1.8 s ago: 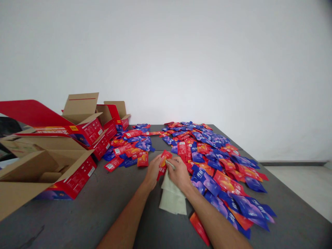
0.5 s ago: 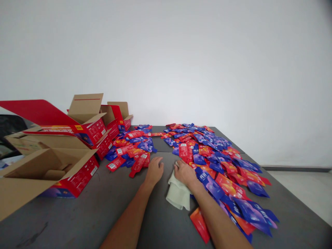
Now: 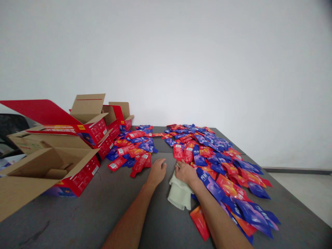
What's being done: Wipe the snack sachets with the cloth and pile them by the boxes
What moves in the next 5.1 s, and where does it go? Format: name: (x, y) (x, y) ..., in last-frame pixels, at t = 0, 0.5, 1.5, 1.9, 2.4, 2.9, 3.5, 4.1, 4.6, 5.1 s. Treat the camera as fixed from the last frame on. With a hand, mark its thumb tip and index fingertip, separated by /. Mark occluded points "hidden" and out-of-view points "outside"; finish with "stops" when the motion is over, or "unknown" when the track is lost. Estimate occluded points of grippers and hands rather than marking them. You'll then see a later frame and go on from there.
pale green cloth: (180, 192) (183, 207) (179, 199) (178, 198) (179, 197) (176, 191) (176, 186) (175, 190) (175, 195) (176, 192)
red snack sachet: (178, 153) (166, 160) (168, 162) (168, 158) (171, 159) (171, 164) (171, 162) (166, 160) (167, 162) (168, 163)
red snack sachet: (188, 155) (178, 161) (180, 159) stops
left hand: (165, 164)/(167, 159) (167, 166)/(168, 161) (167, 168)/(166, 158) (166, 166)/(169, 157) (174, 170)/(173, 153) (171, 174)/(176, 156) (170, 171)/(172, 154) (165, 161)/(163, 153) (166, 159)/(169, 155) (167, 162)/(167, 154)
right hand: (177, 166)/(178, 165) (172, 179)/(170, 175) (172, 172)/(172, 165) (168, 171)/(166, 167) (170, 168)/(166, 167) (175, 162)/(172, 158) (179, 159)/(177, 154) (175, 161)/(173, 158) (171, 165)/(168, 161) (174, 163)/(171, 159)

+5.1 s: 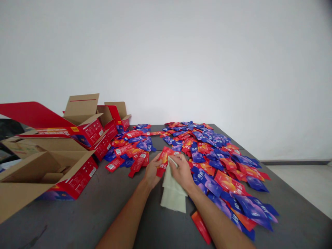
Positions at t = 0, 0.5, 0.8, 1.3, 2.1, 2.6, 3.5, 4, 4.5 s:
pale green cloth: (174, 190) (175, 187) (175, 202) (176, 195) (177, 202) (174, 198) (174, 189) (174, 191) (172, 185)
red snack sachet: (164, 161) (167, 164) (166, 161) (151, 157) (147, 169) stops
red snack sachet: (176, 157) (176, 157) (176, 157) (175, 158) (166, 160) (162, 159) (165, 167) (165, 164) (163, 161)
left hand: (164, 160)/(164, 152) (167, 160)/(172, 155) (164, 156)/(171, 156) (155, 160)/(154, 150) (164, 163)/(163, 153) (162, 158)/(162, 151) (166, 157)/(174, 156) (167, 159)/(168, 153) (162, 156)/(161, 152)
right hand: (171, 161)/(168, 157) (174, 159)/(171, 156) (165, 171)/(160, 172) (175, 166)/(175, 159) (168, 171)/(164, 167) (165, 169)/(162, 165) (173, 159)/(170, 156) (170, 161)/(168, 158) (176, 156)/(174, 153)

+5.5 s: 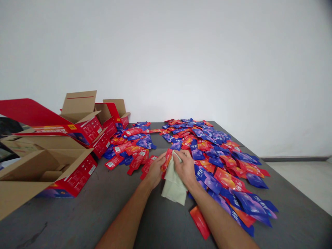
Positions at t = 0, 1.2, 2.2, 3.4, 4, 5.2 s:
pale green cloth: (174, 183) (175, 197) (180, 186) (177, 191) (175, 186) (173, 185)
red snack sachet: (167, 162) (145, 163) (134, 169) stops
blue snack sachet: (176, 145) (176, 145) (179, 143) (169, 152) (168, 158) (165, 157)
left hand: (167, 158)/(170, 151) (151, 166)/(156, 159) (179, 152)/(180, 146) (167, 167)/(169, 151) (170, 171)/(172, 151) (164, 164)/(165, 150)
right hand: (176, 155)/(173, 151) (168, 167)/(165, 163) (182, 158)/(179, 157) (169, 162)/(166, 159) (174, 157)/(171, 153) (174, 155)/(173, 152)

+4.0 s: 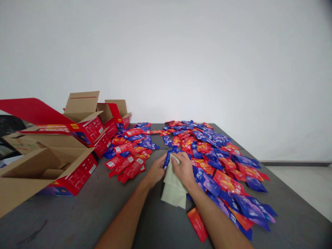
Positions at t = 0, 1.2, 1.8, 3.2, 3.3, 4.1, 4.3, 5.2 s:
pale green cloth: (174, 187) (173, 186) (171, 193) (174, 191) (174, 191) (175, 195) (175, 197) (174, 193)
blue snack sachet: (168, 159) (164, 158) (163, 157) (161, 160) (156, 157) (138, 161) stops
blue snack sachet: (182, 155) (182, 155) (182, 155) (182, 155) (182, 155) (163, 165) (164, 166) (166, 157)
left hand: (169, 172)/(172, 153) (164, 165)/(165, 151) (165, 159)/(166, 153) (162, 162)/(160, 151) (158, 161)/(157, 151) (152, 161)/(154, 161) (159, 166)/(159, 161) (163, 171)/(169, 153)
right hand: (173, 158)/(171, 155) (174, 156)/(173, 153) (166, 163)/(163, 159) (172, 160)/(171, 157) (173, 162)/(172, 156) (171, 165)/(169, 160) (170, 168)/(170, 160) (168, 163)/(165, 161)

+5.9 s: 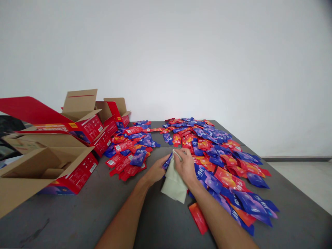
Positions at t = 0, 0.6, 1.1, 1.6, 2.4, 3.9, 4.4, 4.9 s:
pale green cloth: (174, 181) (174, 191) (172, 187) (173, 185) (174, 195) (198, 196) (243, 231) (234, 217)
blue snack sachet: (168, 163) (167, 151) (166, 151) (167, 155) (170, 152) (137, 158) stops
blue snack sachet: hidden hidden hidden hidden hidden hidden (206, 185) (192, 174)
red-orange snack sachet: (198, 218) (198, 218) (198, 218) (198, 218) (198, 218) (198, 218) (195, 204) (184, 197)
bunch of red and blue sachets: (230, 201) (230, 201) (230, 201) (230, 201) (230, 201) (230, 201) (270, 216) (258, 200)
left hand: (170, 170)/(177, 154) (164, 165)/(167, 148) (166, 161)/(166, 149) (166, 157)/(167, 149) (165, 154)/(169, 149) (180, 173)/(182, 158) (239, 242)/(226, 191) unknown
right hand: (176, 154)/(173, 151) (169, 161)/(164, 158) (168, 159)/(166, 155) (172, 157)/(169, 153) (166, 164)/(162, 164) (195, 160)/(192, 158) (239, 188)/(232, 179) (226, 184)/(227, 174)

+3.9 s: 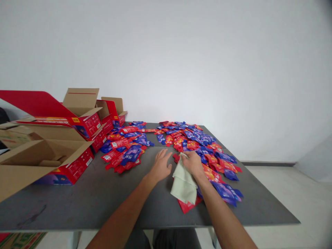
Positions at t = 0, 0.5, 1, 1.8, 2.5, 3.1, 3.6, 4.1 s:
pale green cloth: (184, 183) (214, 206) (210, 200) (179, 179) (175, 173) (168, 178) (168, 177) (168, 175)
blue snack sachet: hidden (190, 174) (180, 166) (167, 157) (164, 156) (161, 151) (158, 152) (158, 151)
red-orange snack sachet: (187, 205) (180, 188) (172, 182) (158, 172) (156, 168) stops
bunch of red and blue sachets: (214, 187) (230, 192) (226, 184) (192, 161) (186, 158) stops
left hand: (170, 166)/(173, 153) (210, 213)/(205, 179) unknown
right hand: (183, 155)/(181, 154) (213, 175)/(210, 169) (206, 175)/(207, 168) (182, 158)/(183, 155) (175, 152)/(172, 148) (166, 155)/(166, 151) (166, 154)/(164, 151) (166, 152)/(163, 150)

